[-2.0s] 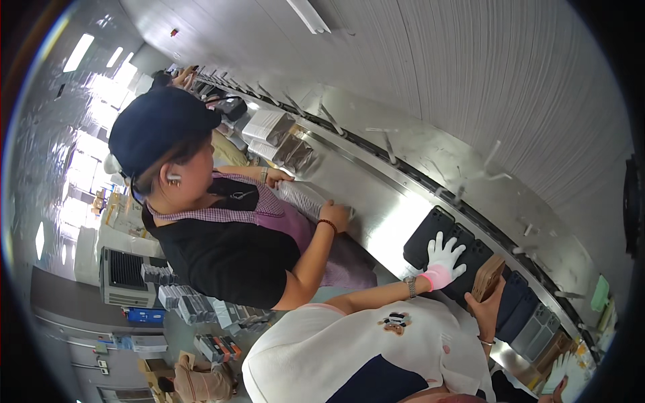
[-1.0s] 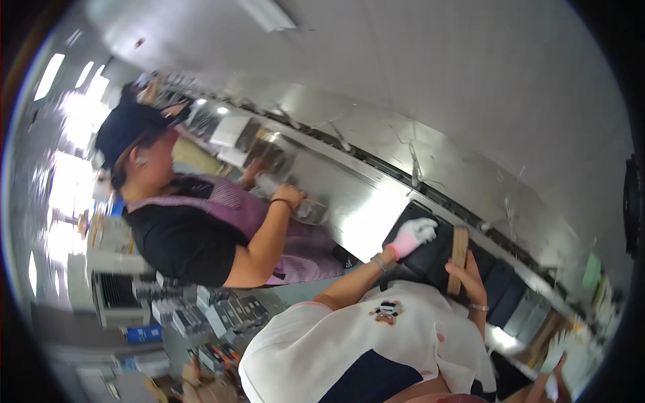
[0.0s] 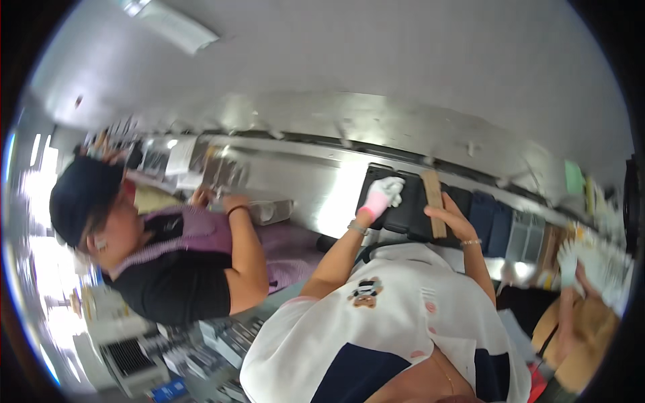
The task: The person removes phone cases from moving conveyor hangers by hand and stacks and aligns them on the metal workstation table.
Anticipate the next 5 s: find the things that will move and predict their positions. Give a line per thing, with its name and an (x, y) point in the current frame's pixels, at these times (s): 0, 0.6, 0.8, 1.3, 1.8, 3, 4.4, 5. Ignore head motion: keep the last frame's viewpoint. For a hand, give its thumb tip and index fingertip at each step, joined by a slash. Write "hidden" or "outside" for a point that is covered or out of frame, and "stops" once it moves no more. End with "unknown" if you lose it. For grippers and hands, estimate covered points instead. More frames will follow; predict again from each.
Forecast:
stack of brown phone cases: (434, 204) (426, 206) (430, 203) (407, 199) (408, 197) (410, 197) (477, 110) (513, 146)
left hand: (399, 185)/(404, 185) (406, 189)/(407, 189) (405, 186)/(407, 187) (403, 189)/(403, 187) (403, 189)/(405, 185) (404, 192)/(406, 187) (383, 112)/(383, 106) (508, 159)/(503, 143)
right hand: (427, 209)/(431, 197) (416, 223)/(431, 196) (412, 227)/(432, 190) (404, 222)/(420, 187) (404, 221)/(421, 186) (404, 221)/(422, 185) (452, 136)/(458, 89) (525, 172)/(522, 130)

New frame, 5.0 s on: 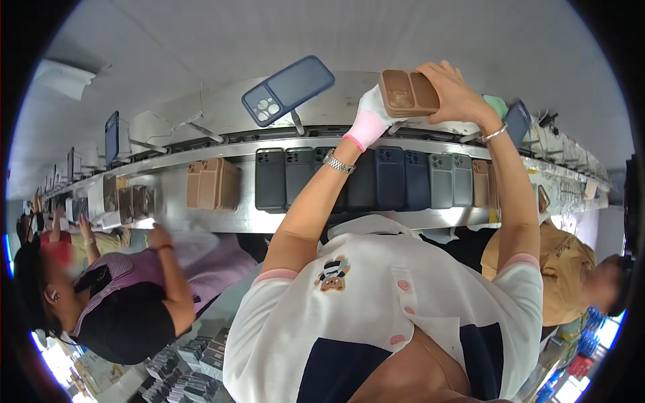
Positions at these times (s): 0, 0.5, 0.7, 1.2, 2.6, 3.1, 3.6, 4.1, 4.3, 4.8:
stack of brown phone cases: (411, 93) (456, 50) (323, 32) (131, 95) (347, 40) (99, 149) (156, 83) (230, 111) (310, 110) (560, 146)
left hand: (409, 106)/(400, 92) (311, 150)/(308, 137) (244, 158)/(233, 149) (176, 123)/(168, 117) (236, 151)/(229, 142) (164, 119)/(137, 147) (181, 118)/(182, 106) (302, 113)/(291, 99) (347, 112)/(333, 93) (327, 161)/(320, 145)
right hand: (431, 117)/(419, 74) (463, 71)/(435, 41) (387, 55)/(360, 19) (225, 88)/(225, 34) (390, 62)/(380, 21) (213, 107)/(209, 44) (236, 87)/(230, 33) (311, 136)/(292, 73) (353, 136)/(337, 80) (479, 164)/(492, 156)

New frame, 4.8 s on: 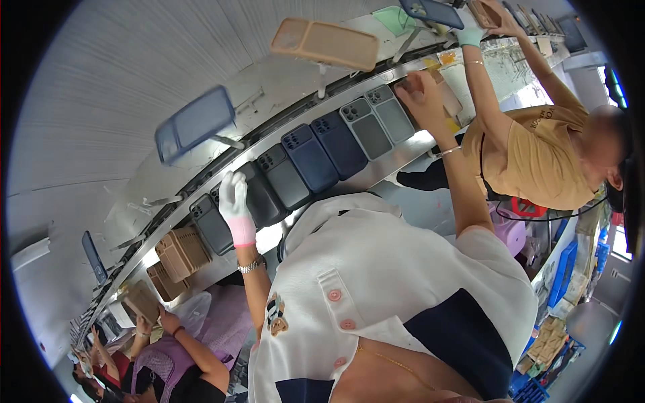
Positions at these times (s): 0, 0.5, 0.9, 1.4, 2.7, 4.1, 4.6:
stack of brown phone cases: (435, 99) (421, 98) (325, 144) (165, 104) (185, 44) (235, 95) (332, 41)
left hand: (242, 183)/(231, 171) (234, 198)/(226, 189) (179, 227)/(161, 246) (149, 179)/(143, 169) (155, 231)/(143, 248) (228, 141)/(202, 119) (220, 206)/(214, 195)
right hand: (397, 91)/(408, 73) (413, 111)/(425, 89) (342, 191)/(300, 129) (174, 147)/(149, 113) (140, 120)/(136, 69) (246, 126)/(208, 91) (410, 110)/(423, 102)

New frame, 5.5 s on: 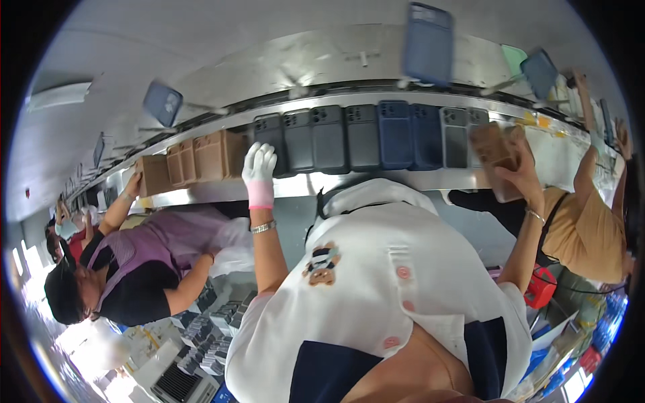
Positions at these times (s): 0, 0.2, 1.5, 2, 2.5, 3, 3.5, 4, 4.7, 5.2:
stack of brown phone cases: (496, 159) (387, 144) (467, 38) (487, 55) (442, 12) (226, 22) (291, 28) (412, 35) hidden hidden
stack of brown phone cases: (498, 165) (389, 151) (382, 139) (382, 139) (382, 139) (382, 139) (382, 139) (382, 139) (357, 143) (203, 38)
left hand: (256, 155)/(257, 143) (241, 142)/(240, 133) (346, 44)/(346, 40) (481, 76)/(471, 48) (225, 127)/(211, 121) (194, 82)/(187, 71) (291, 60)/(280, 48) (364, 97)/(363, 74) (200, 142)/(191, 134) (184, 89)/(183, 77)
right hand: (497, 170)/(505, 139) (395, 155)/(389, 134) (457, 73)/(449, 6) (504, 84)/(491, 34) (445, 40)/outside (215, 57)/(212, 1) (294, 80)/(282, 8) (410, 66)/(416, 13) (377, 174)/(366, 122) (210, 72)/(202, 26)

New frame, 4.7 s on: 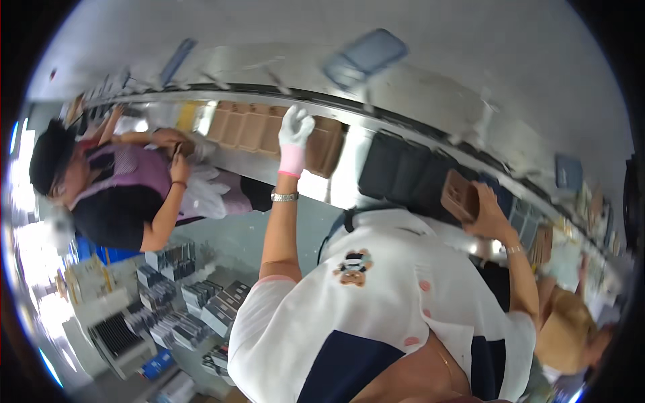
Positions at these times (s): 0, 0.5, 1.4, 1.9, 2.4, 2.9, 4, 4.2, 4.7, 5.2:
stack of brown phone cases: (461, 196) (447, 48) (531, 134) (496, 66) (380, 14) (421, 54) (477, 56) (417, 37) (370, 32) (387, 83)
left hand: (309, 121)/(297, 106) (331, 59)/(329, 45) (478, 160)/(481, 138) (273, 92)/(241, 94) (259, 63)/(257, 54) (366, 83)/(360, 75) (246, 81)/(208, 99) (205, 71)/(184, 87) (270, 61)/(268, 52) (384, 91)/(377, 75)
right hand: (466, 228)/(472, 183) (429, 79)/(432, 28) (533, 162)/(536, 116) (478, 88)/(475, 38) (339, 38)/outside (404, 93)/(409, 33) (442, 86)/(447, 27) (364, 69)/outside (327, 60)/(322, 10) (394, 114)/(379, 60)

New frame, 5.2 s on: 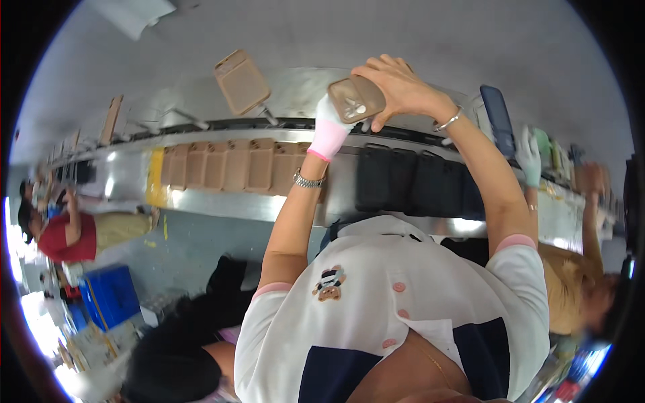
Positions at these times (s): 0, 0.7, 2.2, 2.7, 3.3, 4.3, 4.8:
stack of brown phone cases: (357, 98) (458, 105) hidden hidden hidden hidden hidden
stack of gray phone cases: (514, 199) (514, 199) (456, 188) (524, 114) (525, 128) (402, 31) (427, 91)
left hand: (364, 107)/(353, 92) (379, 160)/(375, 148) (357, 132)/(295, 119) (426, 90)/(427, 84) (517, 143)/(515, 135) (277, 94)/(268, 82) (404, 112)/(395, 101)
right hand: (379, 127)/(356, 78) (511, 217)/(510, 225) (461, 210)/(471, 176) (502, 140)/(504, 101) (530, 153)/(529, 115) (381, 67)/(373, 22) (434, 127)/(431, 66)

